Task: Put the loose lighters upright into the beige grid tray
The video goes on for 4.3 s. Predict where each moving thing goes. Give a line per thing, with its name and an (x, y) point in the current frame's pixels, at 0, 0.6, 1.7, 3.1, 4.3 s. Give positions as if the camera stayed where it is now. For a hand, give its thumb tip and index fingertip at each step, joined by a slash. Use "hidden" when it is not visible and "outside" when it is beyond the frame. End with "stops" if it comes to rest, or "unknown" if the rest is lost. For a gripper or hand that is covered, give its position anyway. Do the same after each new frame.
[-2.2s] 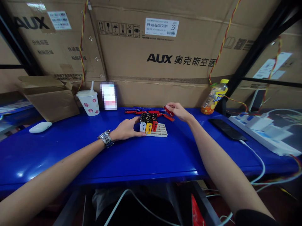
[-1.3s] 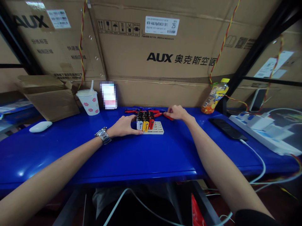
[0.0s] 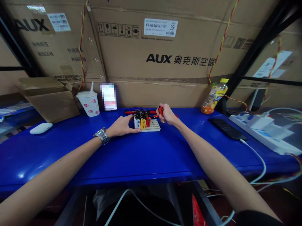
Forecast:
orange lighter: (160, 112) (160, 111) (150, 123) (146, 128) (148, 123)
right hand: (160, 103)/(159, 112) (159, 101)/(157, 112) (150, 116)/(153, 115) (154, 127)/(151, 126) unknown

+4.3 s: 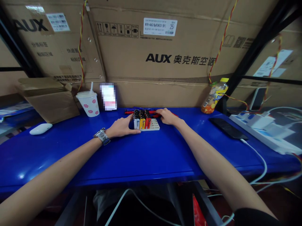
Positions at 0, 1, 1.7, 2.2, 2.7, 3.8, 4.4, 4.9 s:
red lighter: hidden (161, 111) (161, 110) (151, 112) (152, 115) stops
red lighter: (175, 115) (175, 115) (175, 115) (175, 115) hidden (165, 106) (163, 110) (163, 110)

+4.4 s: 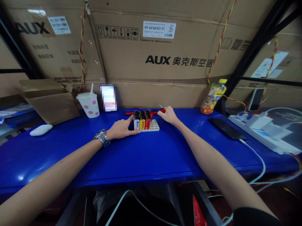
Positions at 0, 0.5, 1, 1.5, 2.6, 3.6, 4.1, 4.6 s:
red lighter: (163, 110) (163, 111) (157, 110) (156, 117) hidden hidden hidden hidden
red lighter: (155, 113) (155, 113) (155, 113) hidden (156, 113) (162, 107) stops
right hand: (159, 112)/(165, 114) (158, 112)/(165, 115) (155, 106)/(157, 113) (151, 111)/(155, 111) (157, 114)/(153, 111) (163, 99)/(160, 106) (164, 98)/(161, 107) (164, 99)/(160, 110)

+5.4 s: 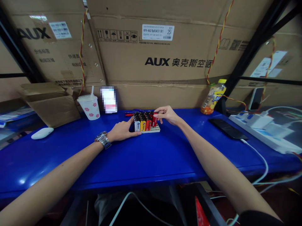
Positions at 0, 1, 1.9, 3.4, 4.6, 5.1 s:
red lighter: (130, 115) hidden (127, 118) (122, 113) (128, 115) (136, 114)
left hand: (142, 132)/(136, 117) (137, 133)/(135, 115) (126, 119)/(124, 119) (126, 105)/(122, 113) (130, 104)/(126, 104) (133, 105)/(132, 106)
right hand: (154, 116)/(154, 115) (154, 108)/(157, 114) (155, 120)/(157, 124) (153, 122)/(150, 125) (149, 107)/(147, 109) (137, 115)/(139, 113)

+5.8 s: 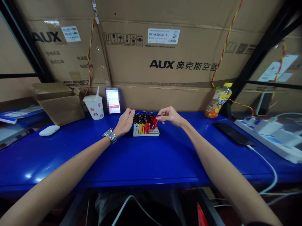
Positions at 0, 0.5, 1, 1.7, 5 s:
left hand: (134, 110)/(133, 116) (135, 111)/(134, 117) (135, 111)/(134, 117) (141, 126)/(139, 115) (139, 121)/(133, 114)
right hand: (156, 119)/(158, 119) (152, 125)/(156, 123) (150, 115)/(156, 119) (154, 114)/(157, 121) unknown

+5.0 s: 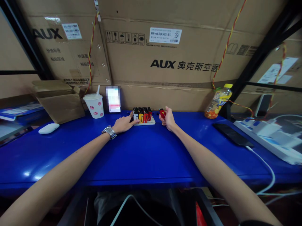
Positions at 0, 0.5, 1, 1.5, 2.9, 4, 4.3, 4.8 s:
bunch of dark blue lighters: hidden hidden hidden hidden (140, 140) (134, 137) stops
bunch of dark blue lighters: hidden hidden hidden hidden (157, 133) (143, 135) (144, 135) (144, 132)
left hand: (139, 120)/(133, 113) (139, 124)/(134, 114) (135, 124)/(135, 114) (135, 111)/(139, 108) (136, 145)/(145, 140) (140, 140)/(140, 135) stops

